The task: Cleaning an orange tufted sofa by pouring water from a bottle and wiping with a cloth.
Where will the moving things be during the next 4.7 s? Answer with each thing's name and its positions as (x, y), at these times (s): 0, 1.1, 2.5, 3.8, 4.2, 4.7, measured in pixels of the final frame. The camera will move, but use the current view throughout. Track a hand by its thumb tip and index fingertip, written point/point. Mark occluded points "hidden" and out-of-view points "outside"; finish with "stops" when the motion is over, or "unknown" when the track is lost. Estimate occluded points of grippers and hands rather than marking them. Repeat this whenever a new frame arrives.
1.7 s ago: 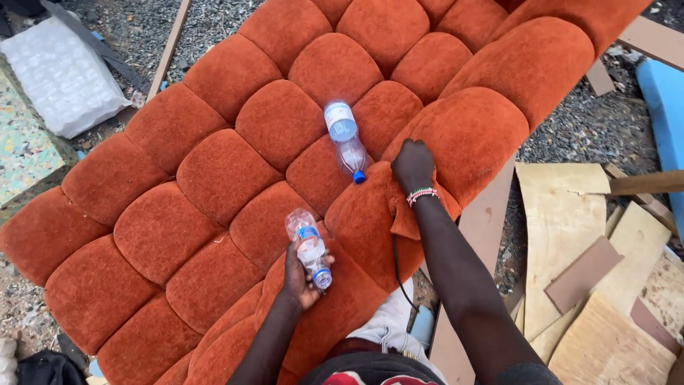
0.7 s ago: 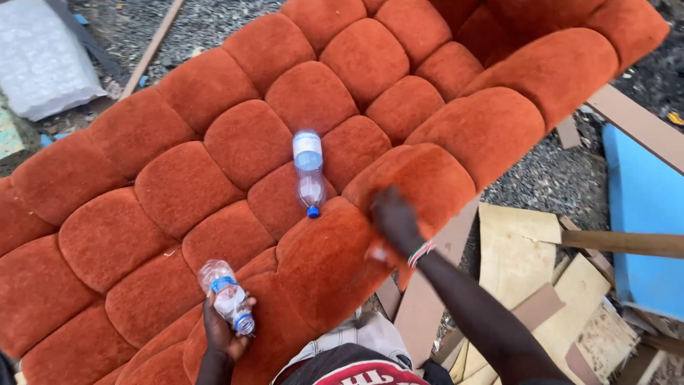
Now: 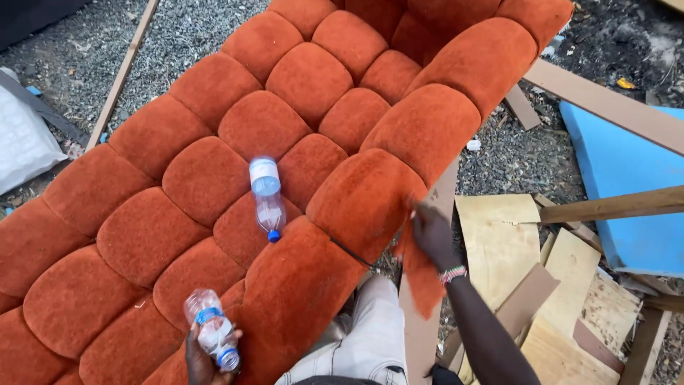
uncapped clear plastic bottle with blue label: (212, 328) (258, 323) (282, 272) (270, 243) (265, 248) (262, 245)
orange and white cloth: (419, 267) (403, 144) (439, 110) (375, 157) (383, 143) (392, 134)
left hand: (192, 323)/(221, 321) (236, 331)/(277, 310) (260, 273)/(288, 262) (252, 245)/(288, 234) (248, 253)/(283, 238) (243, 253)/(278, 236)
right hand: (414, 215)/(408, 201) (365, 150)/(364, 152) (390, 113)/(391, 121) (357, 154)/(354, 155) (359, 153)/(364, 158) (362, 149)/(365, 154)

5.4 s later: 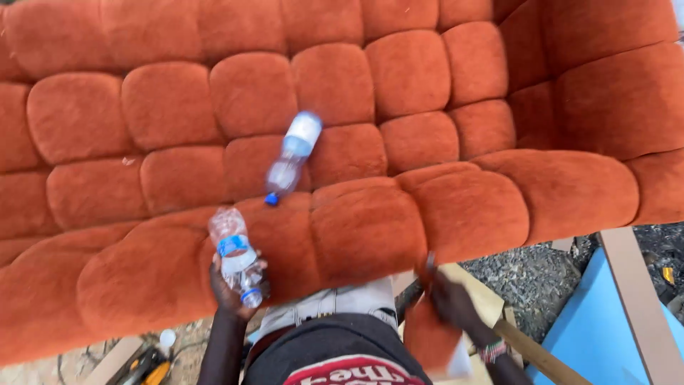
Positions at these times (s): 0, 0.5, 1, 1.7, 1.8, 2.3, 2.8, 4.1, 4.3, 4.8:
uncapped clear plastic bottle with blue label: (236, 257) (160, 287) (164, 267) (147, 280) (139, 284) (119, 293) (81, 316) outside outside outside
orange and white cloth: (434, 334) (367, 213) (306, 200) (250, 216) (244, 218) (311, 204) (183, 223) (138, 257) (137, 298) (109, 310)
left hand: (215, 259)/(258, 256) (140, 289)/(188, 279) (142, 270)/(187, 262) (122, 283)/(174, 267) (117, 288)/(168, 271) (95, 301)/(145, 276) (58, 328)/(107, 302) outside outside unknown
right hand: (431, 276)/(435, 274) (360, 185)/(368, 180) (281, 191)/(278, 189) (222, 226)/(208, 233) (229, 219)/(212, 225) (288, 184)/(276, 185) (152, 231)/(121, 241) (96, 254)/(102, 248) (111, 342)/(103, 344) (87, 324)/(61, 318)

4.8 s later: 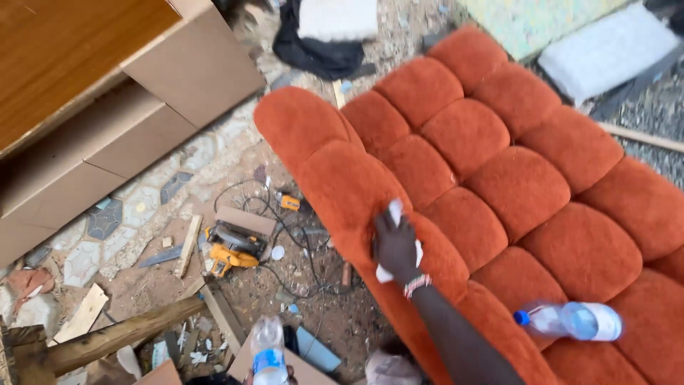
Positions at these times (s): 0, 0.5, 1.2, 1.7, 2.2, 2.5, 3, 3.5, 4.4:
uncapped clear plastic bottle with blue label: (276, 320) (270, 308) (230, 236) (241, 216) (230, 215) (237, 213) (284, 188) (358, 209) (392, 168)
orange and white cloth: (393, 244) (345, 183) (326, 123) (353, 160) (311, 198) (331, 195) (375, 279) (471, 308) (424, 306)
right hand: (375, 233)/(376, 213) (337, 143)/(332, 141) (318, 106)/(324, 100) (347, 142)/(351, 144) (312, 165)/(307, 172) (309, 192)/(300, 183) (401, 270)/(400, 261) (496, 313)/(530, 310) (401, 310)/(423, 308)

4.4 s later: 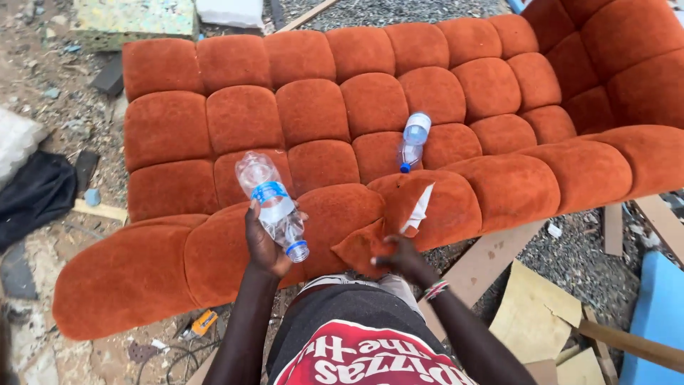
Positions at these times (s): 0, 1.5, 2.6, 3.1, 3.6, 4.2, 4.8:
uncapped clear plastic bottle with blue label: (271, 205) (348, 163) (319, 160) (319, 152) (321, 150) (326, 155) (355, 229)
orange and white cloth: (383, 235) (439, 231) (417, 253) (416, 253) (414, 254) (414, 260) (462, 310)
left hand: (255, 199)/(291, 201) (346, 157)/(360, 177) (327, 156)/(339, 169) (332, 154)/(340, 167) (335, 153)/(338, 166) (332, 158)/(345, 173) (346, 214)/(370, 238)
right hand: (380, 255)/(383, 236) (438, 211)/(446, 189) (415, 218)/(402, 206) (413, 220)/(404, 207) (411, 220)/(404, 207) (413, 222)/(408, 214) (504, 300)/(501, 287)

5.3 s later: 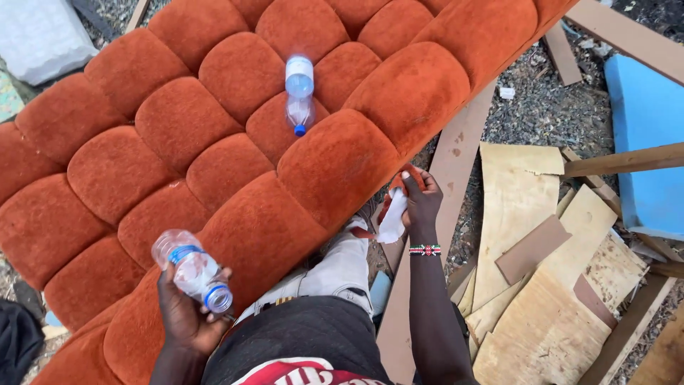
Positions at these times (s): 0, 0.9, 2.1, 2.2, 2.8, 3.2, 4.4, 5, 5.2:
uncapped clear plastic bottle with blue label: (192, 268) (198, 242) (197, 237) (198, 240) (204, 215) (193, 186) (154, 178) (146, 174) (144, 175)
orange and white cloth: (395, 205) (409, 143) (404, 142) (410, 146) (372, 181) (315, 224) (293, 237) stops
left hand: (170, 264)/(217, 268) (173, 235)/(221, 241) (172, 232)/(219, 236) (172, 231)/(217, 235) (183, 210)/(220, 211) (175, 184)/(218, 202) (162, 186)/(190, 194) (159, 184)/(181, 191) (158, 184)/(180, 191)
right hand: (402, 173)/(408, 170) (408, 125)/(409, 121) (405, 125)/(406, 123) (412, 123)/(410, 119) (377, 153)/(370, 152) (312, 194)/(297, 191) (283, 208)/(271, 201) stops

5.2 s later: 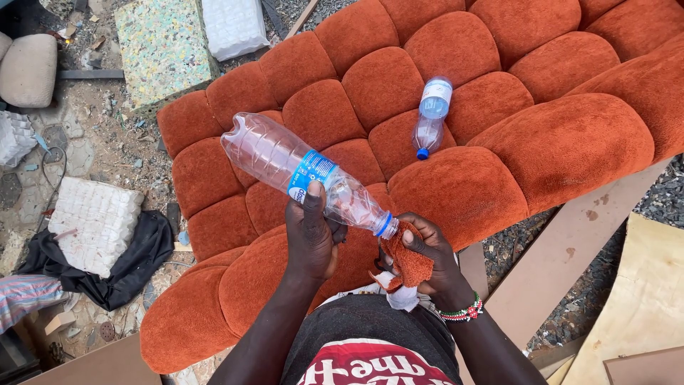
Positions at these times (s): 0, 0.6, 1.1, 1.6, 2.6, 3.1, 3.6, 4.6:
uncapped clear plastic bottle with blue label: (309, 175) (345, 200) (333, 218) (320, 228) (326, 228) stops
orange and white cloth: (403, 263) (433, 265) (585, 206) (565, 211) (561, 196) (559, 196) (554, 202) (508, 208)
left hand: (317, 186)/(328, 195) (332, 195)/(364, 211) (320, 206)/(340, 221) (311, 215)/(329, 227) (318, 218)/(334, 232) stops
right hand: (402, 234)/(394, 224) (438, 236)/(432, 227) (588, 183)/(593, 179) (579, 179)/(581, 179) (568, 174)/(565, 182) (570, 173)/(568, 178) (558, 180)/(558, 181) (502, 198)/(503, 195)

